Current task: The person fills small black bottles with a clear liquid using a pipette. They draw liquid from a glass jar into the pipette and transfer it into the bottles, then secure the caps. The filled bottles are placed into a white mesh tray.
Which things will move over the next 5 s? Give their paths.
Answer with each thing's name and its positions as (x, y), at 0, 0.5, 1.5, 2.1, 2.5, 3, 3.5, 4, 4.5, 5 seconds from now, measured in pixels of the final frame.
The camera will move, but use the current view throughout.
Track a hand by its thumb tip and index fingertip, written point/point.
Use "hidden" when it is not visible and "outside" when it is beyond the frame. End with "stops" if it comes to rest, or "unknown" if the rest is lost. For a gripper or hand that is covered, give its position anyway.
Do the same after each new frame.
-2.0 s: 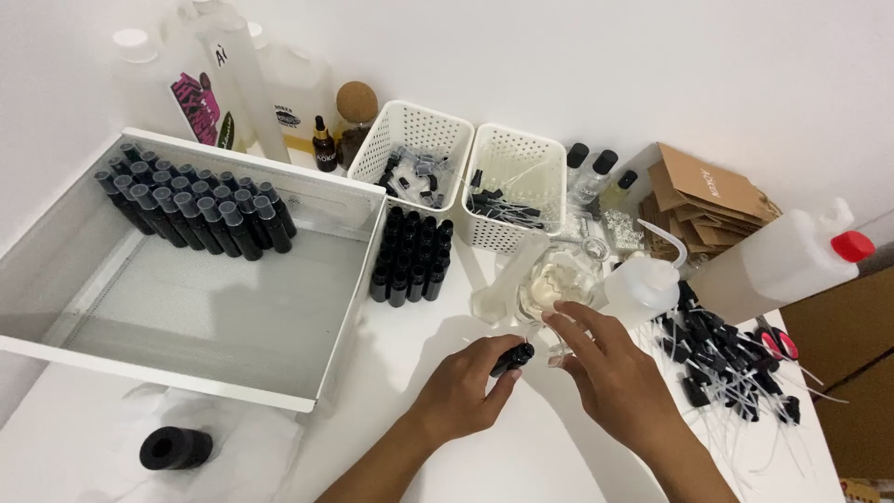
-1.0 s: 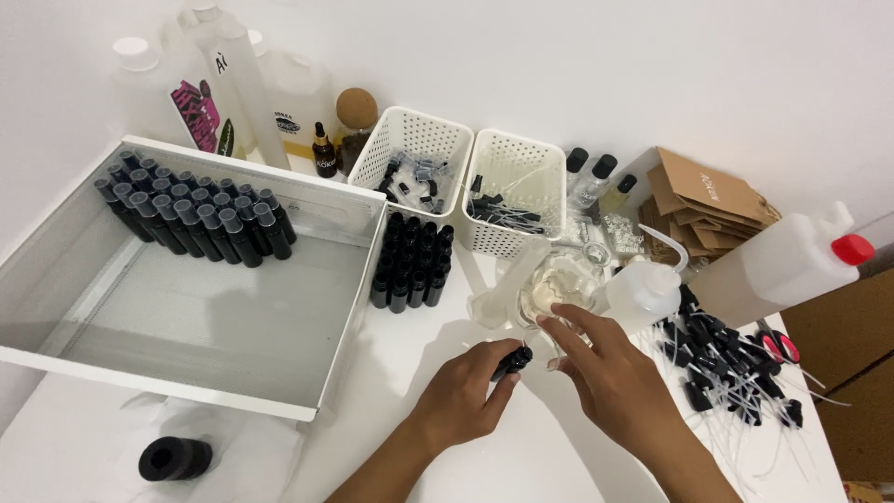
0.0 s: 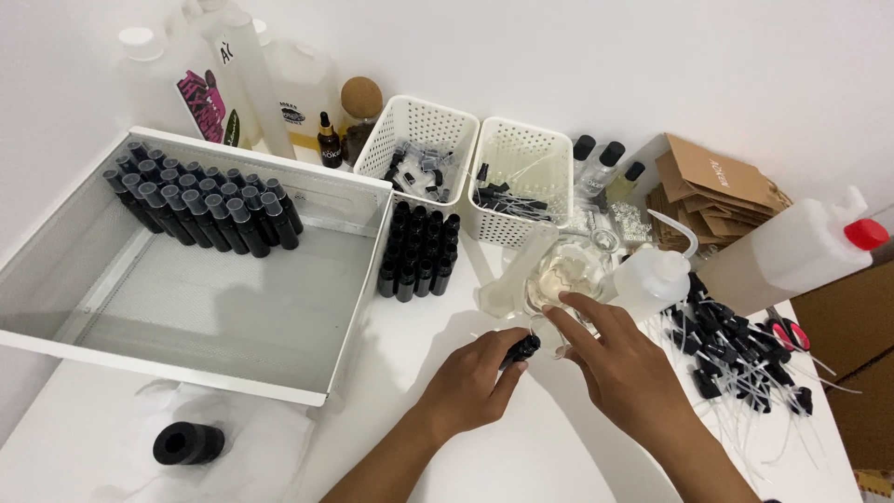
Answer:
small glass beaker: (555, 337) (553, 335) (540, 332) (540, 332) (535, 332) (536, 333) (537, 333) (585, 384) (583, 388) (579, 389)
right hand: (572, 345)/(551, 309) (573, 343)/(546, 308) (596, 348)/(535, 307) (606, 353)/(527, 314) (604, 346)/(518, 315) (601, 346)/(520, 315) (603, 348)/(523, 316) (572, 398)/(597, 359) (567, 417)/(591, 367) (697, 397)/(713, 373)

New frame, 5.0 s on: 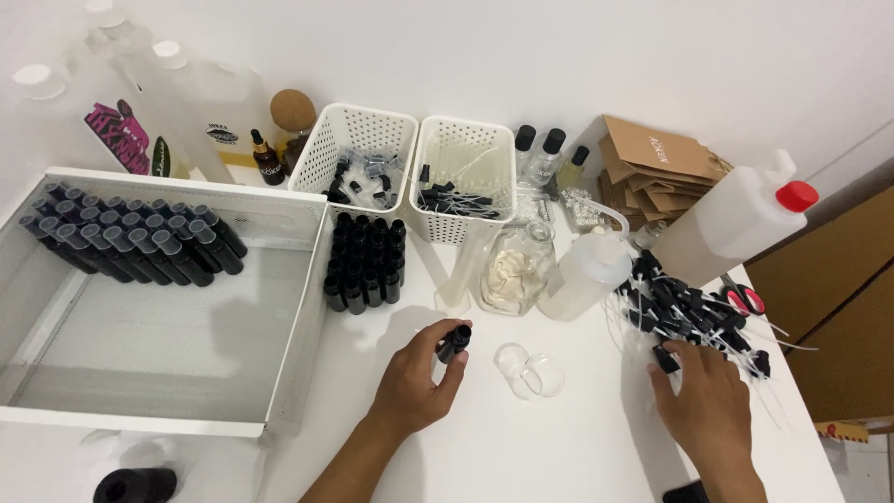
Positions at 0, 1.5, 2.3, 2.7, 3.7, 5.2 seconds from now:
black spray pump with dip tube: (666, 359) (719, 319) (605, 328) (523, 334) (486, 334) (464, 327)
right hand: (656, 371)/(670, 346) (717, 329)/(734, 306) (605, 338)/(606, 321) (518, 348)/(517, 324) (468, 340)/(495, 350) (459, 342)/(449, 324)

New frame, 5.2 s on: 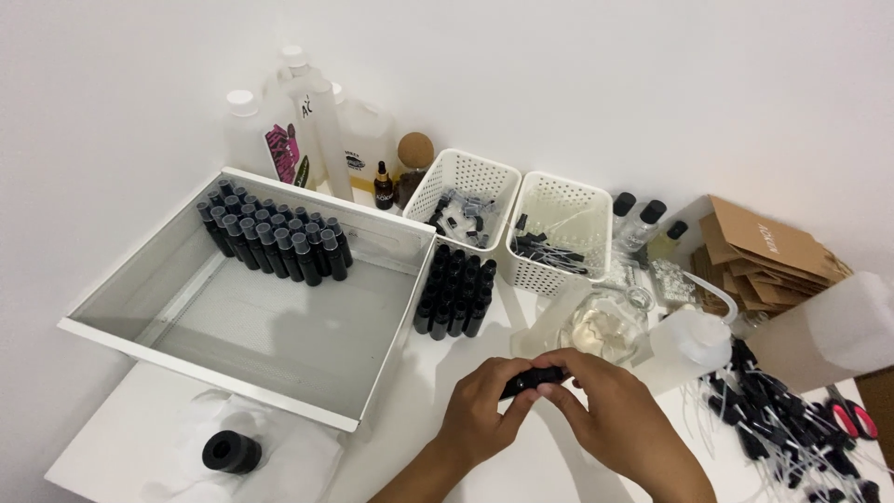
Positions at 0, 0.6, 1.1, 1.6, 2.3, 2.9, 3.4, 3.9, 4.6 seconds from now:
small black bottle: (517, 384) (513, 384) (511, 378) (508, 378) (499, 375) (512, 372) (498, 370) (558, 362) (527, 383)
black spray pump with dip tube: (549, 374) (541, 373) (537, 370) (531, 369) (528, 358) (528, 354) (508, 363) (541, 338) (505, 362)
left hand: (533, 390)/(530, 365) (527, 388)/(523, 367) (520, 382)/(521, 363) (519, 383)/(523, 366) (515, 392)/(502, 353) (521, 380)/(514, 356) (506, 377)/(495, 362) (480, 302)/(483, 282) (467, 214)/(470, 211)
right hand: (543, 387)/(534, 368) (538, 383)/(535, 370) (529, 392)/(522, 364) (516, 387)/(521, 343) (520, 364)/(527, 358) (518, 364)/(502, 352) (494, 367)/(494, 350) (540, 351)/(521, 351) (500, 381)/(494, 367)

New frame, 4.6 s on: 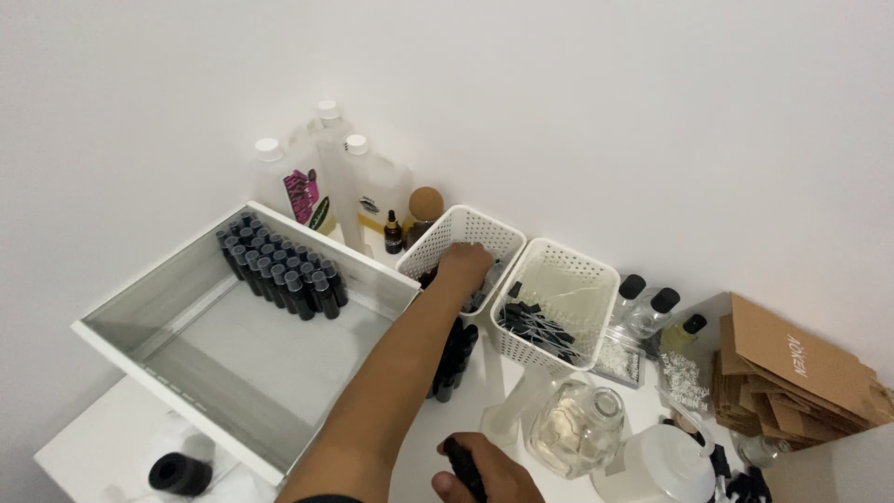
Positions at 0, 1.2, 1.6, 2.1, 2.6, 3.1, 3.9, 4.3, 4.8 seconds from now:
small black bottle: (469, 478) hidden outside outside outside outside outside outside outside
black spray pump with dip tube: (453, 449) outside outside outside outside outside outside outside outside
small clear cap: hidden outside (313, 462) (400, 415) (411, 395) (458, 385) (487, 403) (474, 395) (475, 401)
left hand: (472, 273)/(478, 269) outside (319, 417)/(361, 403) (387, 372)/(423, 381) (392, 353)/(430, 359) (392, 322)/(486, 340) (403, 325)/(517, 349) (396, 323)/(507, 341) (394, 328)/(506, 346)
right hand: (437, 472)/(443, 450) outside (564, 501)/outside outside outside outside outside outside outside

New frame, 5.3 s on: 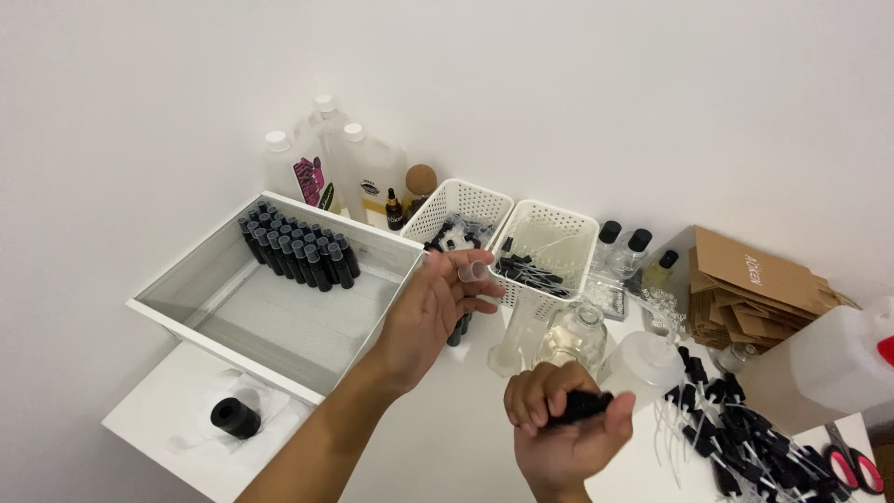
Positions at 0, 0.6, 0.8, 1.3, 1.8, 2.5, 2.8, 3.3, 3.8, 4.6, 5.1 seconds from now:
small black bottle: (566, 411) (514, 414) (519, 423) (431, 351) (353, 287) (333, 281) stops
black spray pump with dip tube: (598, 402) (514, 391) hidden hidden hidden hidden hidden hidden hidden hidden hidden
small clear cap: (474, 272) (508, 371) (516, 389) (404, 321) (321, 270) (322, 261) stops
plastic graduated cylinder: (517, 331) (517, 331) (517, 331) (517, 331) (517, 331) (517, 331) (517, 331) (517, 331) (519, 336) (494, 364) (489, 368)
clear glass jar of liquid: (574, 341) (574, 341) (574, 341) (574, 341) (574, 341) (574, 341) (574, 341) (574, 341) (574, 341) (551, 349) (528, 366)
left hand: (432, 252)/(490, 259) (517, 388)/(521, 373) (526, 417)/(523, 399) (518, 419)/(524, 411) (322, 279)/(327, 260) (327, 265)/(329, 271) (328, 269)/(316, 261) (407, 320)/(420, 314) (513, 370)/(505, 345) (491, 400)/(483, 371) (481, 401)/(475, 383)
right hand: (625, 394)/(555, 413) (533, 367)/(502, 422) (526, 378)/(497, 418) (514, 403)/(514, 435) (603, 372)/(514, 338) (596, 356)/(513, 351) (619, 353)/(538, 343) (625, 336)/(613, 345) (610, 354)/(624, 335) (546, 378)/(598, 341) (525, 394)/(584, 370)

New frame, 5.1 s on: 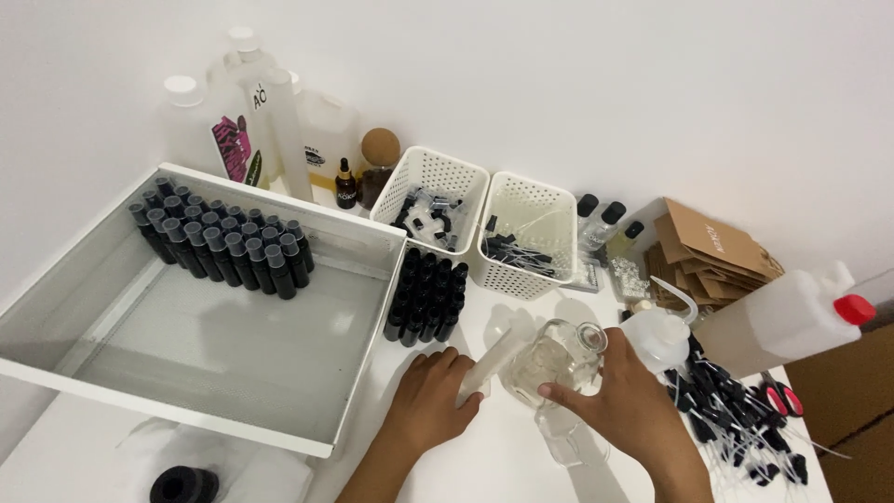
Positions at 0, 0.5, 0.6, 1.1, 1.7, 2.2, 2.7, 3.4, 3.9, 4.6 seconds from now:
clear glass jar of liquid: (556, 362) (559, 366) (573, 365) (620, 374) (600, 380) (605, 381) (604, 380) (611, 382) (620, 385) (632, 383)
right hand: (543, 388)/(594, 353) (558, 387)/(588, 330) (572, 382)/(611, 325) (614, 390)/(654, 318) (587, 408)/(567, 334) (596, 412)/(564, 329) (603, 409)/(565, 327) (601, 408)/(563, 328) stops

